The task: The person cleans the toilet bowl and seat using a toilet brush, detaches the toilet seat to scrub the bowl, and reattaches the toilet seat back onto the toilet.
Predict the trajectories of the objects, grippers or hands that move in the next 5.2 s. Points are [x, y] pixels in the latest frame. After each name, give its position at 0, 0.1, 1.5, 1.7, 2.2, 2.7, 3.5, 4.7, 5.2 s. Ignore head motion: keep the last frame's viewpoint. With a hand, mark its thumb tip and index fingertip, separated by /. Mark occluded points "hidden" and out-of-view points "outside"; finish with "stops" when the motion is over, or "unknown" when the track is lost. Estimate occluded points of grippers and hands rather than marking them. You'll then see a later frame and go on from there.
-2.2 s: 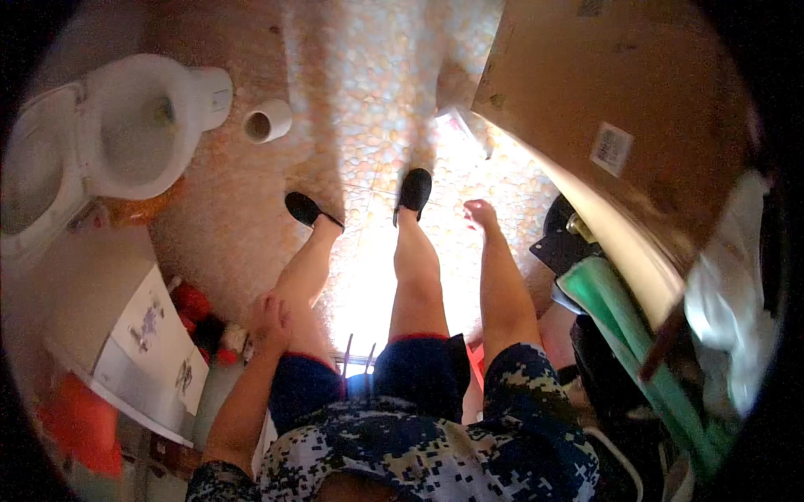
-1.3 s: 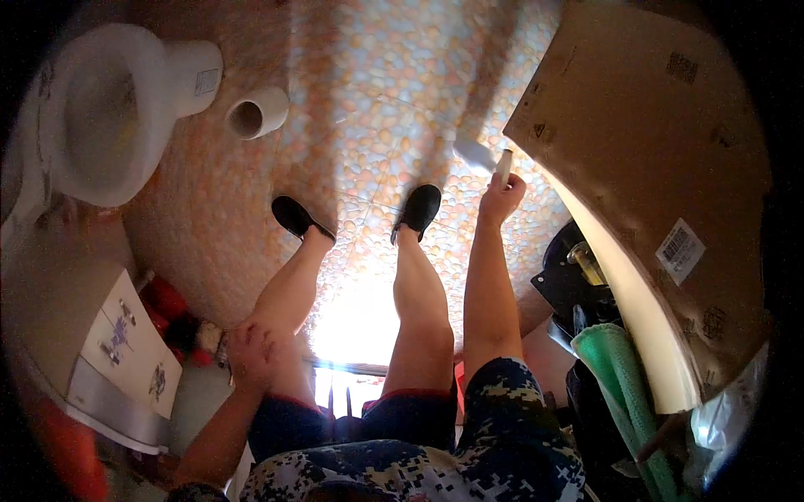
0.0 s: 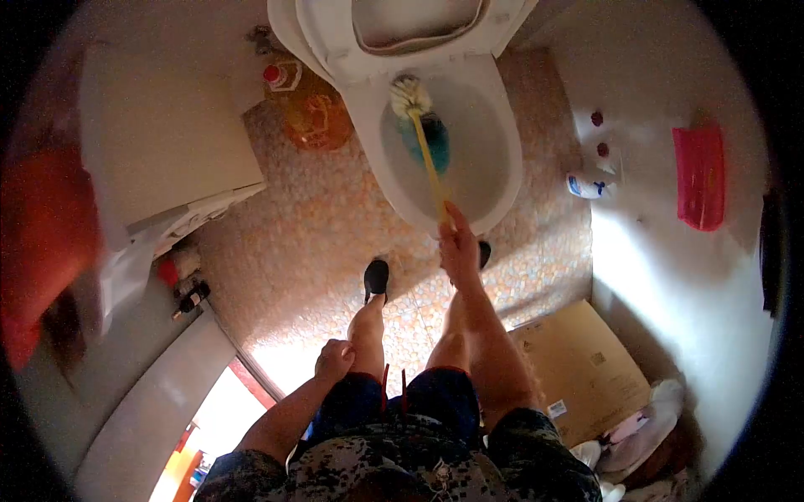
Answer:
yellow-handled toilet brush: [425, 151] [454, 142] [397, 126] [435, 119] [402, 65] [395, 106] [389, 109] [456, 111] [478, 78]
left hand: [352, 356]/[348, 347] [370, 347]/[364, 341] [407, 122]/[412, 130] [448, 116]/[451, 124] [420, 63]/[421, 73] [416, 103]/[415, 115] [431, 126]/[433, 129] [495, 166]/[480, 145] [558, 175]/[503, 120]
right hand: [440, 224]/[443, 208] [470, 202]/[475, 190] [458, 171]/[453, 154] [490, 170]/[485, 158] [516, 160]/[502, 129] [483, 187]/[478, 162] [433, 155]/[433, 144] [473, 178]/[475, 150] [519, 258]/[532, 183]

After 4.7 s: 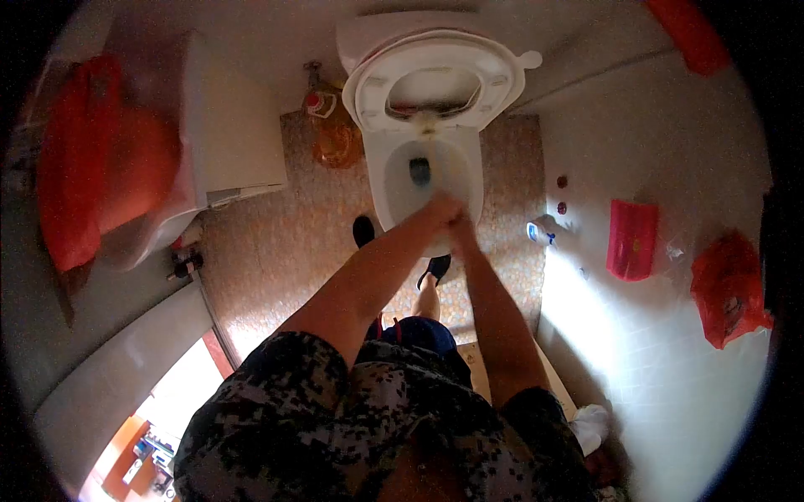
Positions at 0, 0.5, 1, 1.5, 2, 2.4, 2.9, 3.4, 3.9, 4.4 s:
yellow-handled toilet brush: [438, 168] [442, 172] [378, 167] [417, 142] [442, 178] [490, 148] [492, 178] [497, 164] [485, 180] [497, 192]
toilet seat with floral cover: [433, 88] [433, 88] [433, 88] [433, 88] [433, 88] [441, 86] [445, 91] [456, 91] [461, 109] [463, 101]
left hand: [455, 208]/[450, 192] [460, 219]/[448, 192] [392, 178]/[391, 171] [432, 148]/[431, 145] [443, 167]/[437, 175] [427, 54]/[411, 22] [452, 52]/[438, 19] [440, 43]/[461, 21] [454, 72]/[468, 56] [456, 62]/[461, 44]
right hand: [439, 213]/[444, 196] [444, 254]/[456, 221] [403, 249]/[409, 216] [440, 235]/[440, 202] [473, 248]/[477, 226] [470, 217]/[476, 200] [479, 233]/[483, 218] [485, 208]/[487, 194] [479, 199]/[472, 191] [481, 254]/[485, 237]

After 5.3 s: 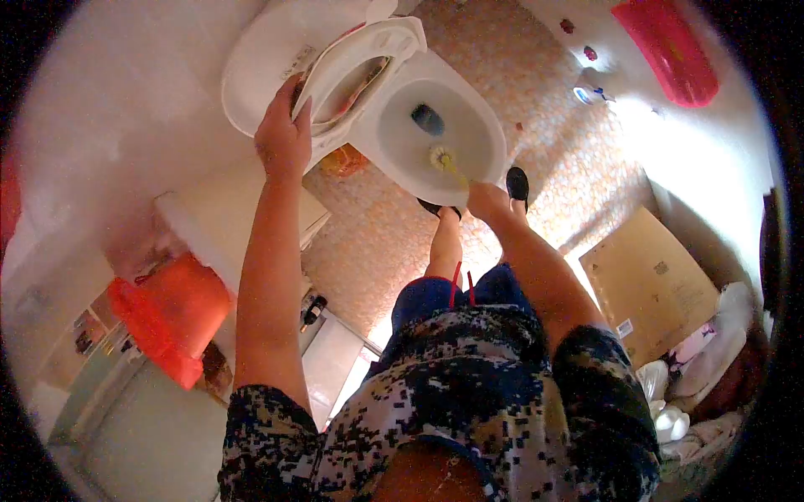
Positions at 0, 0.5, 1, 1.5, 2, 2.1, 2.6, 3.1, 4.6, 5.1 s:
yellow-handled toilet brush: [460, 177] [433, 143] [430, 130] [427, 119] [401, 144] [425, 110] [486, 155] [520, 108] [375, 159] [370, 156]
toilet seat with floral cover: [352, 85] [342, 85] [351, 87] [339, 83] [325, 82] [325, 82] [404, 109] [445, 142] [471, 141] [471, 141]
left hand: [306, 99]/[296, 78] [303, 99]/[293, 79] [317, 107]/[305, 86] [307, 104]/[292, 84] [289, 86]/[271, 70] [288, 82]/[269, 70] [379, 172]/[387, 146] [472, 217]/[472, 190] [384, 138]/[370, 134] [272, 132]/[250, 131]
right hand: [471, 195]/[473, 191] [445, 174]/[440, 167] [447, 169]/[445, 156] [440, 146]/[434, 136] [418, 174]/[416, 164] [427, 149]/[425, 141] [496, 198]/[497, 183] [567, 167]/[563, 142] [390, 182]/[393, 179] [404, 185]/[401, 168]

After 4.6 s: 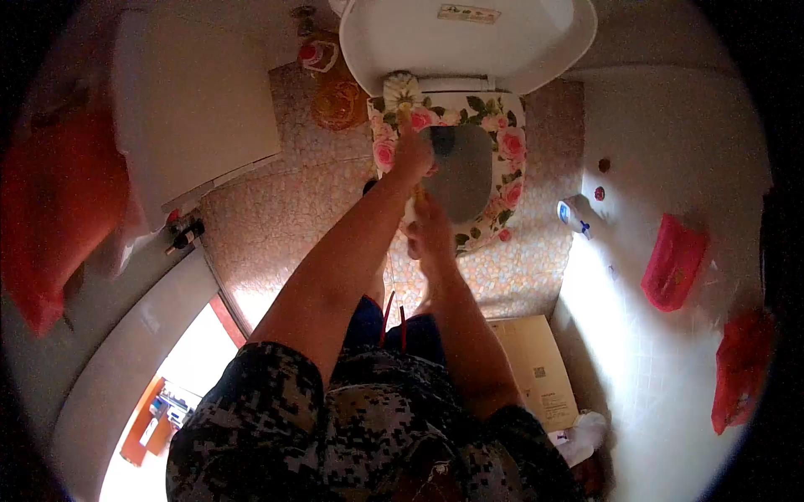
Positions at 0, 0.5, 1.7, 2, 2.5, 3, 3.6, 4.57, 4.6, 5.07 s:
yellow-handled toilet brush: [411, 157] [416, 155] [575, 191] [443, 76] [428, 62] [444, 61] [445, 64] [480, 69] [504, 71] [508, 71]
white toilet lid: [465, 31] [470, 22] [461, 180] [449, 172] [437, 159] [460, 158] stops
left hand: [435, 145]/[417, 124] [386, 49]/[359, 19] [419, 240]/[433, 219] [410, 237]/[399, 204] [409, 227]/[405, 210] [405, 223]/[398, 211] [408, 237]/[412, 231] [408, 246]/[426, 243] stops
right hand: [418, 199]/[417, 193] [432, 214]/[437, 192] [611, 273]/[618, 249] [486, 97]/[499, 95] [483, 69]/[494, 65] [503, 74]/[499, 64] [511, 72]/[522, 66] [544, 82]/[550, 77] [558, 84]/[563, 79] [576, 90]/[581, 82]

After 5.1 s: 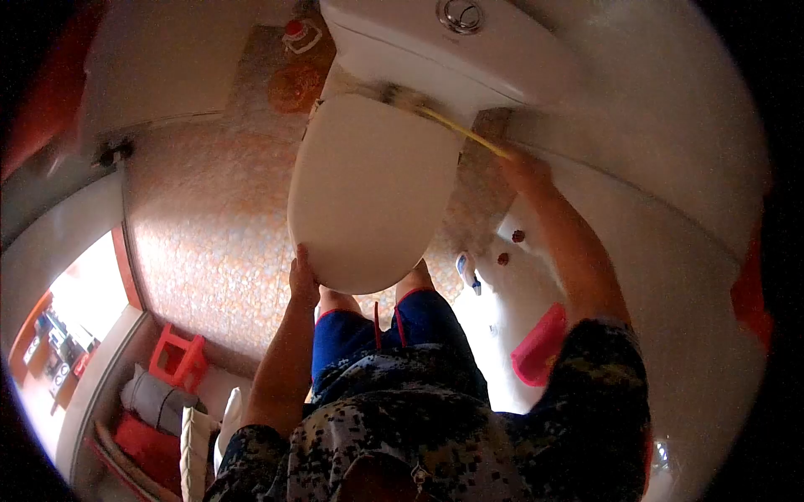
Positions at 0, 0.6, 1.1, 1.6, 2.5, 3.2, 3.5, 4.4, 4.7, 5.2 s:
yellow-handled toilet brush: [455, 127] [498, 151] [453, 185] [406, 164] [374, 134] [334, 132] [333, 134] [320, 135] [393, 154] [412, 157]
left hand: [297, 247]/[312, 248] [313, 244]/[311, 245] [443, 210]/[440, 212] [365, 146]/[386, 152] [371, 109]/[373, 120] [311, 110]/[333, 110] [305, 106]/[321, 114] [296, 134]/[315, 137] [357, 139]/[373, 145] [392, 142]/[399, 150]
right hand: [510, 168]/[521, 162] [540, 188]/[545, 180] [439, 183]/[437, 186] [381, 134]/[391, 133] [406, 104]/[404, 105] [362, 100]/[357, 105] [357, 98]/[353, 105] [347, 98]/[340, 106] [397, 128]/[394, 130] [401, 131]/[403, 137]

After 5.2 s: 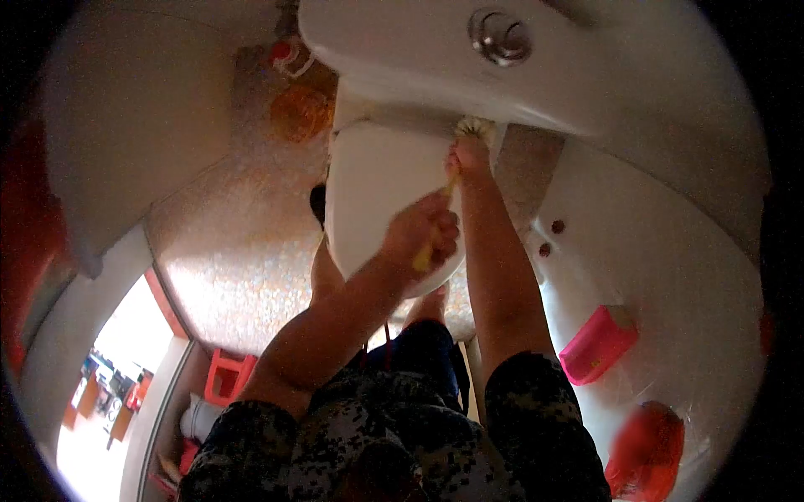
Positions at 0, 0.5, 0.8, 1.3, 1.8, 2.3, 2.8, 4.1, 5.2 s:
yellow-handled toilet brush: [450, 184] [388, 180] [355, 186] [473, 192] [518, 183] [500, 225] [507, 209] [394, 188] [407, 126]
left hand: [434, 196]/[442, 200] [348, 196]/[356, 205] [317, 202]/[337, 201] [473, 198]/[482, 195] [532, 216]/[522, 197] [513, 252]/[510, 245] [517, 261]/[519, 255] [339, 218]/[365, 214] [365, 277]/[363, 272]
right hand: [430, 144]/[433, 151] [384, 137]/[388, 143] [360, 135]/[363, 138] [469, 136]/[468, 142] [502, 152]/[493, 161] [478, 183]/[478, 183] [495, 194]/[497, 192] [391, 149]/[398, 147] [479, 160]/[489, 156]

